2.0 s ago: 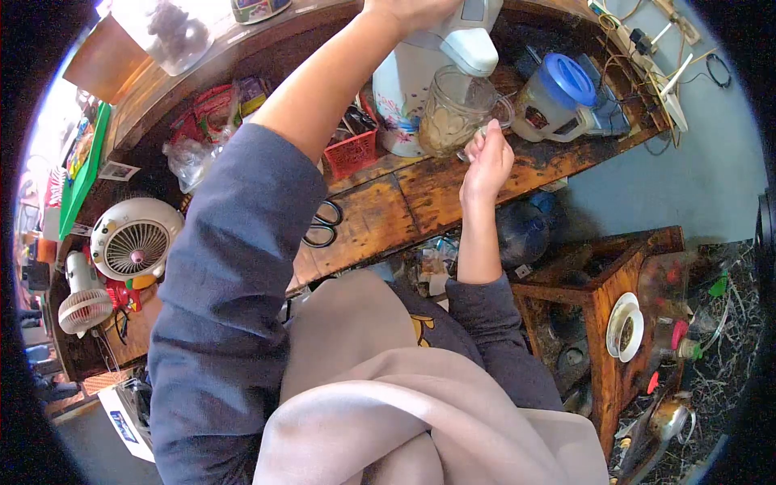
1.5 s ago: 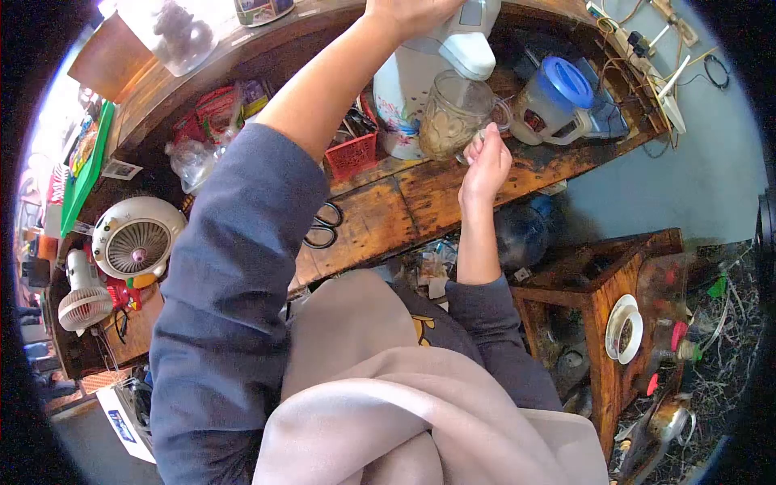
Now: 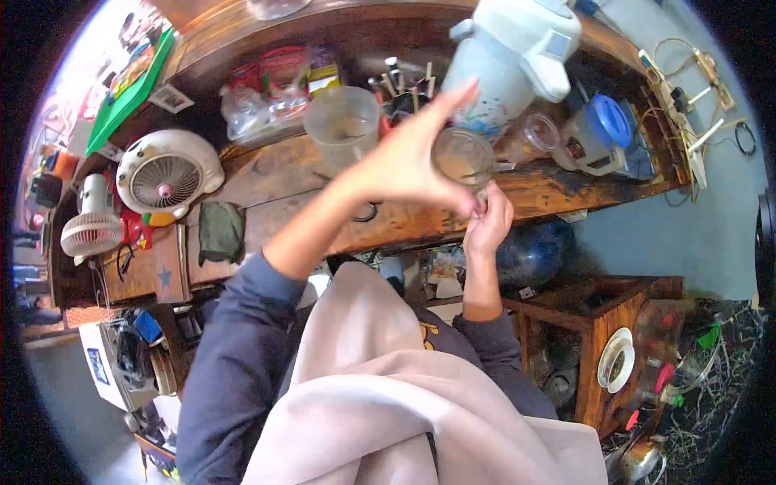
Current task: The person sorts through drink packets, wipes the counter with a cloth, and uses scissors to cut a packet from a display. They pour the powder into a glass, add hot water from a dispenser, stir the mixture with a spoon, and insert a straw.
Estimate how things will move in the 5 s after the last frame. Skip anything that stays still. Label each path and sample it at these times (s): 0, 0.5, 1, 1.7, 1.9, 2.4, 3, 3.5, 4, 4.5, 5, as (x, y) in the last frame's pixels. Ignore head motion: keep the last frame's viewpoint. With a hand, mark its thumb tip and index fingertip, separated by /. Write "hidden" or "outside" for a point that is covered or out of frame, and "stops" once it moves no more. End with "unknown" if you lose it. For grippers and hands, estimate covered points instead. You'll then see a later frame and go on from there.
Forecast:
clear glass mug: (463, 159) (278, 244) (256, 251) (257, 229) (259, 227) (259, 224) (263, 231) (268, 234) stops
metal spoon: hidden (296, 245) (250, 260) (256, 239) (255, 238) (254, 235) (253, 245) hidden hidden hidden (276, 237)
left hand: (476, 189)/(471, 75) (298, 267)/(278, 219) (272, 273)/(256, 227) (274, 248)/(255, 207) (277, 244)/(255, 206) (276, 239)/(252, 203) (280, 246)/(254, 208) (284, 249)/(257, 213) stops
right hand: (492, 182)/(489, 207) (305, 248)/(308, 237) (255, 259)/(248, 254) (251, 233)/(253, 229) (248, 233)/(249, 231) (249, 231)/(252, 227) (254, 236)/(254, 233) (260, 233)/(262, 230) (258, 232)/(261, 229) (263, 237)/(264, 234) (281, 218)/(286, 218)

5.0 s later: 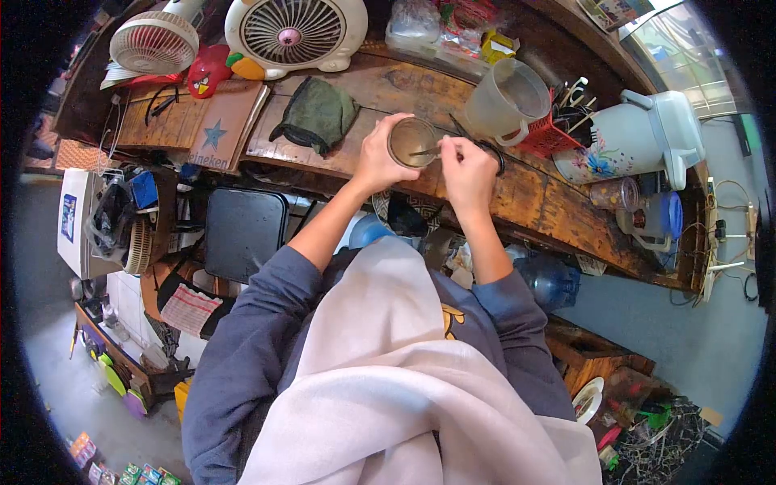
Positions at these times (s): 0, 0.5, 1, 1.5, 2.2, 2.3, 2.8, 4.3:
metal spoon: (427, 152) hidden hidden hidden (433, 147) (425, 136) hidden hidden
right hand: (449, 137)/(448, 141) (419, 160)/(421, 159) (422, 143)/(425, 144) (419, 148)/(421, 148) (461, 139)/(459, 143) (453, 139)/(453, 139) (422, 142)/(424, 144) (425, 139)/(428, 141)

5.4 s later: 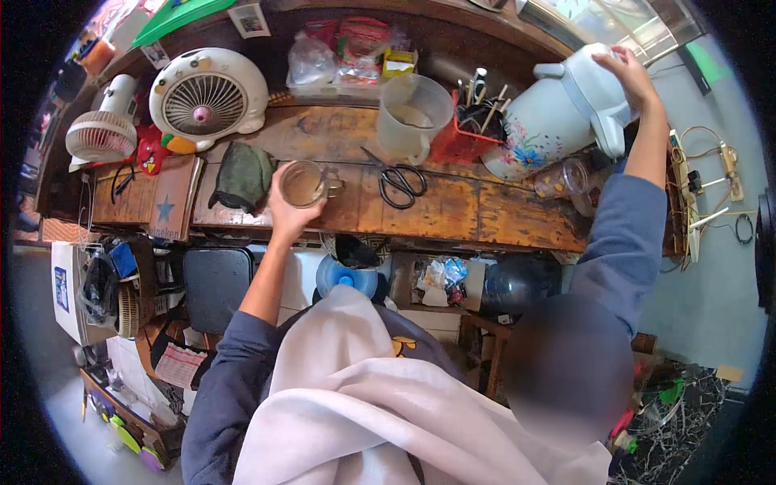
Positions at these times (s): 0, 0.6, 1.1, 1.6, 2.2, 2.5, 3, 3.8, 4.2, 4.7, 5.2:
clear glass mug: (303, 183) (312, 180) (313, 180) (313, 179) (315, 177) (314, 176) (317, 176) (323, 185) (330, 186) (335, 185) (338, 186)
metal spoon: (319, 186) (329, 183) (330, 184) (330, 183) (331, 182) (331, 181) (334, 181) (318, 190) (330, 185) (327, 195) (397, 189)
pale blue thermos lid: (605, 82) (611, 85) (618, 58) (612, 72) (602, 84) stops
left hand: (323, 198)/(295, 164) (333, 191)/(299, 160) (333, 191)/(301, 160) (334, 190)/(302, 159) (335, 188)/(302, 157) (336, 188)/(303, 158) (339, 190)/(308, 156) (338, 206)/(315, 161) (342, 208)/(322, 162) (348, 204)/(323, 164) (356, 206)/(327, 164)
right hand: (595, 55)/(611, 50) (624, 109)/(636, 80) (653, 73)/(642, 59) (645, 88)/(632, 69) (609, 61)/(629, 50) (629, 54)/(610, 44) (637, 54)/(633, 49) (323, 185)/(324, 175) (334, 188)/(333, 183) (351, 205)/(349, 197) (447, 197)/(436, 193)

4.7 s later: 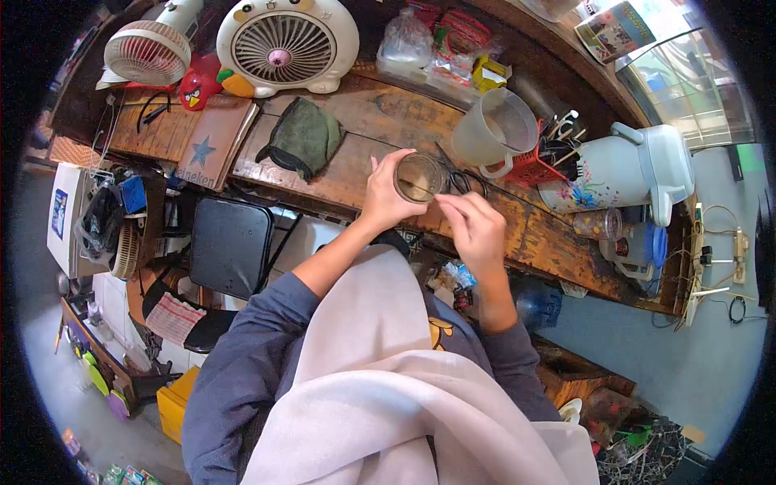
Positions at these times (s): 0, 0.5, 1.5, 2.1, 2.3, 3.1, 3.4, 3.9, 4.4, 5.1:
clear glass mug: (418, 177) (426, 181) (232, 199) (186, 167) (184, 169) (207, 276) (234, 366) (164, 418) (90, 341) (105, 135)
metal spoon: (423, 189) (489, 203) hidden hidden hidden hidden hidden hidden hidden hidden
red drinking straw: hidden hidden hidden hidden hidden (382, 119) (297, 299) (229, 385) (152, 300) hidden
left hand: (425, 200)/(412, 153) (437, 205)/(420, 156) (264, 214)/(222, 178) (212, 181)/(183, 149) (210, 183)/(183, 151) (233, 286)/(195, 255) (259, 367)/(218, 348) (182, 421)/(152, 404) (99, 356)/(78, 331) (73, 280)/(78, 285)
right hand: (447, 208)/(446, 199) (534, 225)/(523, 218) outside outside outside (293, 159)/(303, 145) (242, 393)/(231, 392) (181, 410)/(170, 405) (108, 343)/(110, 345) (107, 140)/(117, 142)

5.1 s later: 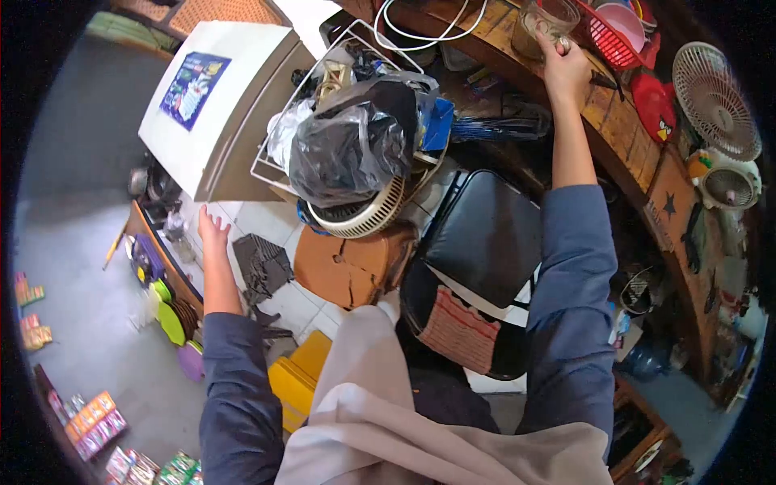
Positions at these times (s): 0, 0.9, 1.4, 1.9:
clear glass mug: (543, 27) (532, 13) (532, 13) hidden
small black-handled knife: (604, 81) (617, 91) (231, 186) (213, 183)
left hand: (202, 202)/(204, 209) (192, 188)/(204, 189) (179, 168)/(187, 170) (173, 169)/(182, 170)
right hand: (537, 33)/(556, 58) (612, 95)/(620, 88) (222, 179)/(221, 182) (206, 178)/(217, 163)

